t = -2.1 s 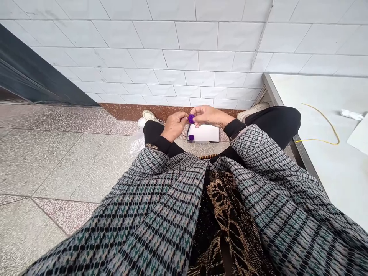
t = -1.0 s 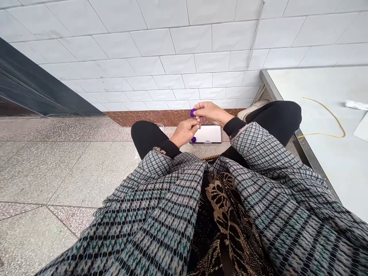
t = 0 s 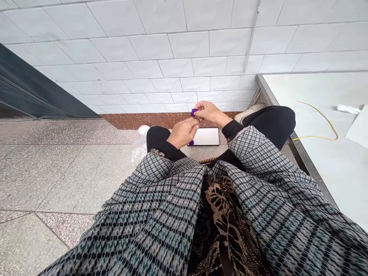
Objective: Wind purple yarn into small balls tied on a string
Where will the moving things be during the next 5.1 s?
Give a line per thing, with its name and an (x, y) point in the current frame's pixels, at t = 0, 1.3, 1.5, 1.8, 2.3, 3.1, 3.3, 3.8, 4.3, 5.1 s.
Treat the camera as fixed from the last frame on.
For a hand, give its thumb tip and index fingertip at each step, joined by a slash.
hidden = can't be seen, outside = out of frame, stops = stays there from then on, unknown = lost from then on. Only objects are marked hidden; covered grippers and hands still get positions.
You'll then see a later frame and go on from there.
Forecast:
small purple yarn ball: (194, 113) (188, 122) (190, 116) (193, 122) (191, 116) (190, 114) (191, 116) (192, 116) (191, 124) (190, 121)
left hand: (198, 126)/(199, 130) (185, 118)/(188, 121) (196, 128)/(197, 132) (190, 122)/(191, 126) (196, 129)/(196, 133) (197, 128)/(197, 131) (196, 127)/(196, 132) (196, 130)/(197, 134) (188, 120)/(190, 124) (190, 123)/(191, 126)
right hand: (194, 116)/(195, 110) (190, 125)/(189, 120) (190, 117)/(192, 114) (195, 125)/(193, 122) (191, 117)/(194, 113) (191, 114)/(192, 110) (191, 115)/(191, 113) (190, 117)/(191, 115) (190, 126)/(190, 123) (188, 123)/(190, 121)

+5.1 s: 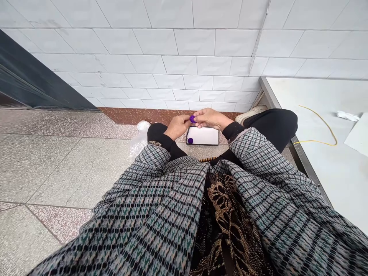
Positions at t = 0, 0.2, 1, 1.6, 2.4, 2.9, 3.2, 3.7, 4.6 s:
left hand: (192, 121)/(193, 124) (198, 130)/(198, 134) (200, 129)/(199, 133) (191, 121)/(192, 123) (191, 120)/(192, 122) (199, 128)/(200, 131) (191, 119)/(192, 122) (199, 129)/(199, 133) (199, 127)/(199, 131)
right hand: (190, 121)/(192, 119) (192, 117)/(196, 115) (196, 116)/(197, 112) (193, 125)/(192, 122) (195, 128)/(194, 126) (195, 117)/(197, 117) (196, 125)/(195, 123) (194, 116)/(195, 114) (193, 115)/(198, 114)

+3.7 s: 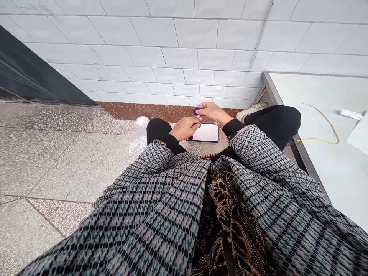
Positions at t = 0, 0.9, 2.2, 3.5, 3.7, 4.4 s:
right hand: (195, 112)/(196, 109) (193, 111)/(198, 109) (192, 114)/(196, 111) (192, 113)/(194, 109) (197, 123)/(196, 119) (194, 114)/(198, 112)

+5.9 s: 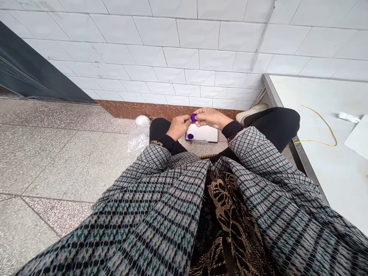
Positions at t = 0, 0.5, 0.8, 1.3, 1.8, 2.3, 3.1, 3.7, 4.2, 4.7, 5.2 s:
left hand: (192, 121)/(193, 125) (190, 118)/(191, 121) (188, 116)/(190, 118) (194, 120)/(194, 124) (199, 128)/(198, 132) (192, 119)/(193, 122) (190, 119)/(192, 122) (190, 120)/(191, 122) (195, 123)/(195, 127) (197, 126)/(198, 130) (192, 119)/(192, 122)
right hand: (193, 119)/(192, 117) (195, 123)/(193, 120) (192, 125)/(191, 121) (196, 123)/(197, 118) (195, 112)/(198, 109) (192, 119)/(191, 115) (191, 121)/(193, 117) (193, 128)/(193, 124) (198, 125)/(198, 123) (194, 116)/(194, 113) (194, 125)/(195, 124)

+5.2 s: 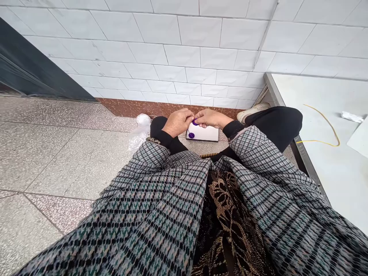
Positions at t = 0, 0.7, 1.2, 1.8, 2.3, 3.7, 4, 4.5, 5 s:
small purple yarn ball: (195, 122) (193, 122) (197, 115) (197, 110) (196, 122) (198, 111) (192, 116) (194, 123) (197, 116)
left hand: (192, 118)/(193, 121) (193, 115)/(192, 117) (197, 122)/(196, 126) (200, 126)/(198, 130) (194, 119)/(194, 122) (199, 125)/(198, 129) (189, 115)/(190, 119) (190, 116)/(191, 120) (196, 121)/(195, 126)
right hand: (194, 123)/(195, 123) (192, 123)/(194, 122) (196, 119)/(197, 116) (196, 113)/(197, 110) (196, 124)/(195, 123) (196, 114)/(198, 110) (191, 119)/(193, 115) (194, 127)/(194, 124) (196, 120)/(197, 117)

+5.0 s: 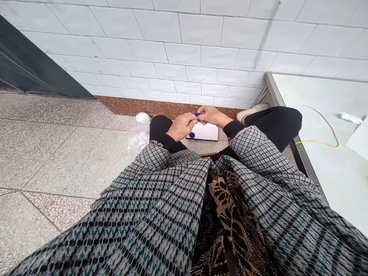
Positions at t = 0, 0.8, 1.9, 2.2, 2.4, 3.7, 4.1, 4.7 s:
small purple yarn ball: (197, 115) (197, 130) (192, 127) (194, 123) (194, 123) (194, 133) (194, 117) (194, 117)
right hand: (196, 119)/(197, 116) (197, 135)/(197, 133) (193, 129)/(192, 122) (194, 124)/(194, 121) (194, 125)/(193, 120) (194, 135)/(194, 133) (194, 119)/(195, 116) (194, 119)/(195, 117)

